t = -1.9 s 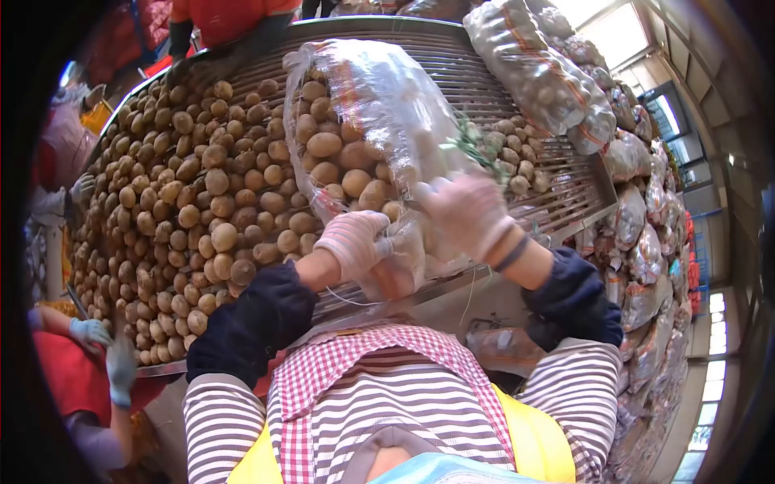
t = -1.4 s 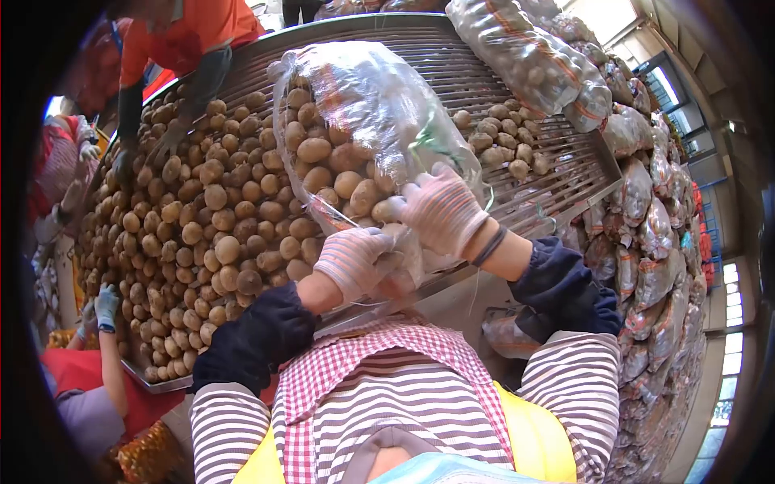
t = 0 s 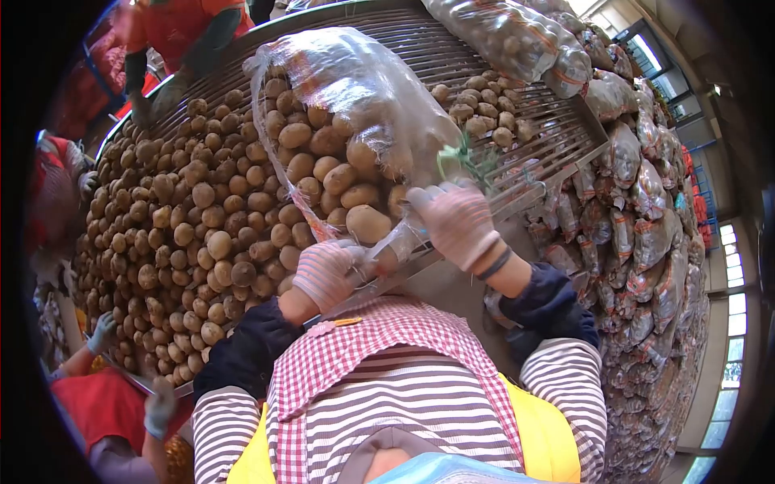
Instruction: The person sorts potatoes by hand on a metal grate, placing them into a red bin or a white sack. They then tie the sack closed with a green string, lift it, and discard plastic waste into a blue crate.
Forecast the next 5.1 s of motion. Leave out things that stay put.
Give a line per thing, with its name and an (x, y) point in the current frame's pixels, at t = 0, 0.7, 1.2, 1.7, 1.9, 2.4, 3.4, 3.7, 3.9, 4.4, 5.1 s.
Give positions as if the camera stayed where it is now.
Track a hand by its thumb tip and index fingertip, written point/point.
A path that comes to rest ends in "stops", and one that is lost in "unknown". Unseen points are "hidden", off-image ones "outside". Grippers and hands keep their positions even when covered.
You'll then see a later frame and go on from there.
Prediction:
tangled green string bundle: (466, 163) (488, 202) (517, 159) hidden hidden hidden hidden hidden hidden hidden hidden
left hand: (375, 272)/(370, 263) (341, 270)/(333, 269) (314, 282)/(300, 270) (298, 284)/(253, 263) (258, 275)/(234, 252) (183, 279)/(170, 267) (185, 309)/(158, 293) (168, 300)/(142, 274) (152, 293)/(127, 265) (136, 298)/(117, 303) (196, 292)/(189, 268)
right hand: (426, 210)/(423, 203) (475, 227)/(467, 222) (511, 143)/(510, 133) (466, 114)/(468, 104) (456, 108)/(456, 97) (372, 113)/(364, 103) (211, 225)/(184, 234) (195, 243)/(178, 258) (141, 265)/(129, 275) (149, 212)/(133, 210) (205, 244)/(196, 268)

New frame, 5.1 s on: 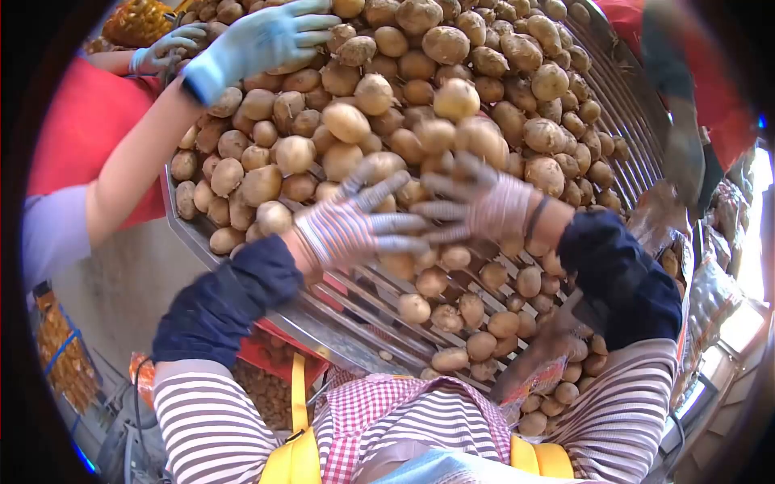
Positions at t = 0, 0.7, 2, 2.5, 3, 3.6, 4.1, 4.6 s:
white woven sack with orange stripes: (612, 321) (612, 321) (606, 362) (590, 338) (592, 327) (602, 385) (557, 171) (577, 235)
left hand: (382, 247)/(422, 237) (401, 302)/(399, 262) (486, 314)/(516, 311) (588, 431)/(595, 415) (613, 422)/(606, 405) (656, 416)/(639, 417) (421, 45)/(441, 64) (524, 92)/(546, 102)
right hand: (461, 233)/(424, 240) (523, 303)/(502, 278) (633, 414)/(656, 411) (572, 420)/(557, 396) (565, 406)/(547, 395) outside/(554, 452) (356, 205)/(420, 176) (501, 376)/(517, 354)

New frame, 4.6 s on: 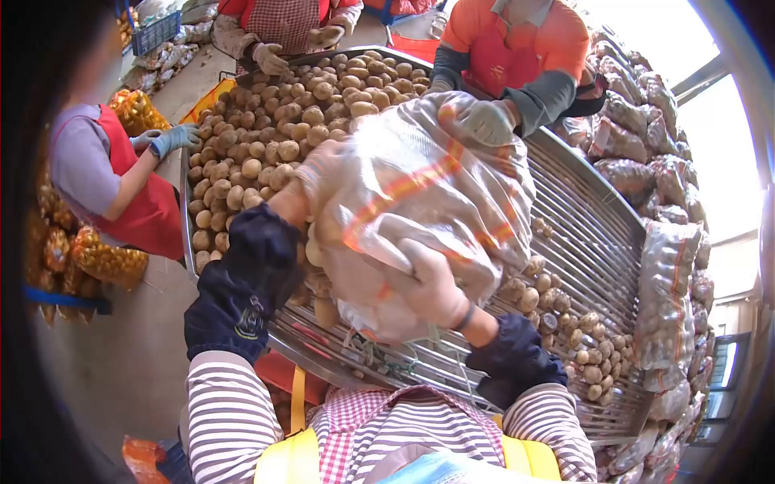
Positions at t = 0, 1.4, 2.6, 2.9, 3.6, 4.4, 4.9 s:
white woven sack with orange stripes: (418, 212) (494, 197) (509, 225) (504, 225) (488, 186) stops
tangled green string bundle: (390, 359) (390, 359) (577, 408) (599, 410) stops
long pale green string: hidden (494, 333) (635, 410) (606, 413) stops
dark brown potato: hidden hidden (554, 330) (554, 330) (522, 371) (448, 416) hidden
small tan potato: hidden hidden hidden hidden hidden (451, 396) (273, 480)
left hand: (362, 158)/(373, 159) (411, 218)/(426, 211) (431, 273)/(436, 265) (426, 288)/(428, 274) (489, 369)/(492, 368) (433, 379)/(458, 393) (260, 455)/(241, 448)
right hand: (383, 274)/(387, 260) (462, 201)/(480, 174) (612, 433)/(617, 430) (577, 371)/(594, 356) (513, 378)/(532, 354) (468, 410)/(474, 366) (495, 363)/(505, 335)

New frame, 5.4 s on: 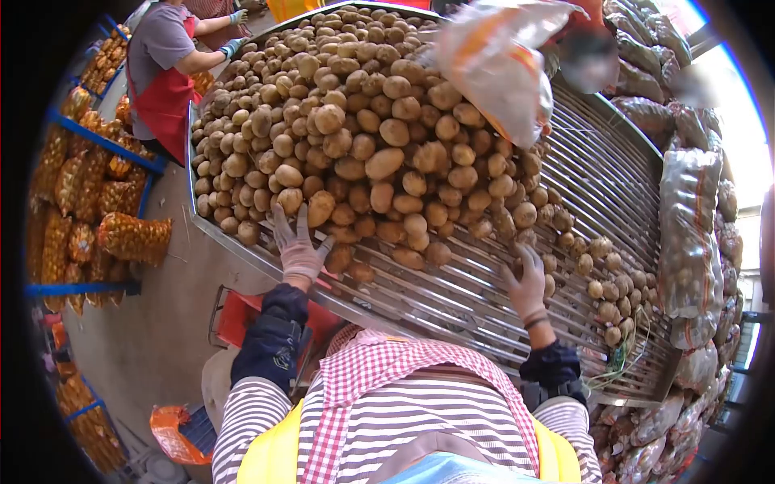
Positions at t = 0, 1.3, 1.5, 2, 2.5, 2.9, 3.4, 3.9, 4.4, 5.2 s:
left hand: (327, 237)/(302, 202) (308, 85)/(288, 55) (312, 67)/(294, 42) (273, 79)/(253, 71) (273, 80)/(266, 68) (301, 112)/(299, 96) (292, 93)/(283, 76) (305, 166)/(309, 128) (259, 112)/(255, 87) (275, 95)/(275, 94)
right hand: (502, 269)/(517, 244) (318, 77)/(305, 53) (330, 43)/(320, 27) (358, 29)/(357, 17) (331, 115)/(307, 104) (317, 62)/(300, 55) (387, 120)/(367, 93) (312, 115)/(299, 94) (322, 97)/(315, 84) (319, 89)/(318, 83)

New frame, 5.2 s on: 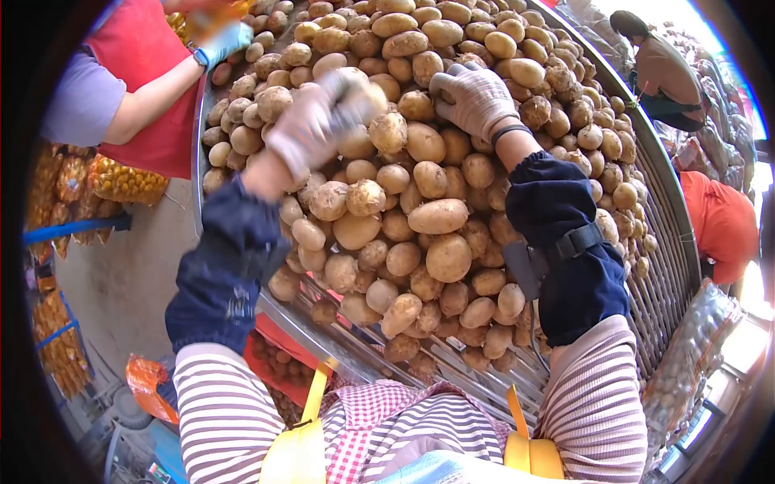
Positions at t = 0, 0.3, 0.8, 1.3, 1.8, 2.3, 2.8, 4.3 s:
handful of small potatoes: (361, 99) (398, 208) (394, 289) (304, 327) (296, 318) (272, 372) hidden hidden
small round potato: hidden hidden hidden (300, 235) (277, 236) (262, 357) hidden hidden
left hand: (380, 108)/(372, 93) (402, 219)/(405, 180) (387, 293)/(407, 262) (271, 302)/(317, 301) (267, 299)/(309, 292) (252, 362)/(268, 353) (341, 342)/(315, 310) (299, 264)/(279, 243)
right hand: (439, 100)/(439, 88) (444, 124)/(442, 108) (458, 269)/(461, 251) (351, 220)/(324, 220) (287, 249)/(278, 230) (262, 366)/(256, 351) (369, 374)/(346, 352) (345, 294)/(331, 259)

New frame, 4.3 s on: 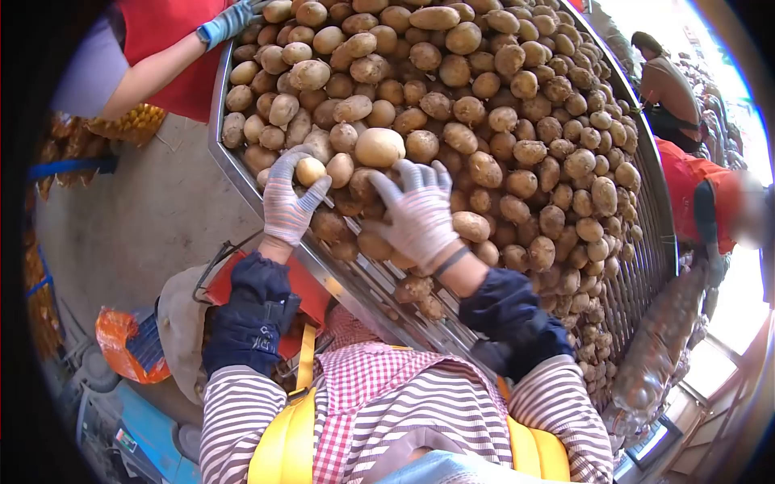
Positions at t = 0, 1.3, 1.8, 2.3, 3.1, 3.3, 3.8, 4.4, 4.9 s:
small pale potato: (310, 172) (295, 293) hidden hidden hidden hidden hidden hidden hidden
round golden potato: hidden hidden hidden hidden (506, 338) (504, 359) (373, 386) hidden hidden
oblong potato: hidden hidden hidden hidden (590, 325) (555, 346) (394, 377) hidden hidden
left hand: (330, 181)/(312, 157) (294, 294)/(300, 278) (299, 319)/(295, 294) (499, 322)/(524, 311) (522, 317)/(522, 328) (532, 326)/(523, 343) (383, 377)/(395, 352) (283, 273)/(279, 270) (408, 377)/(398, 368)
right hand: (375, 217)/(371, 176) (338, 347)/(319, 333) (521, 275)/(546, 257) (496, 351)/(503, 342) (584, 328)/(595, 318) (548, 353)/(567, 341) (548, 370)/(560, 361) (565, 363)/(566, 362) (548, 444)/(552, 440)

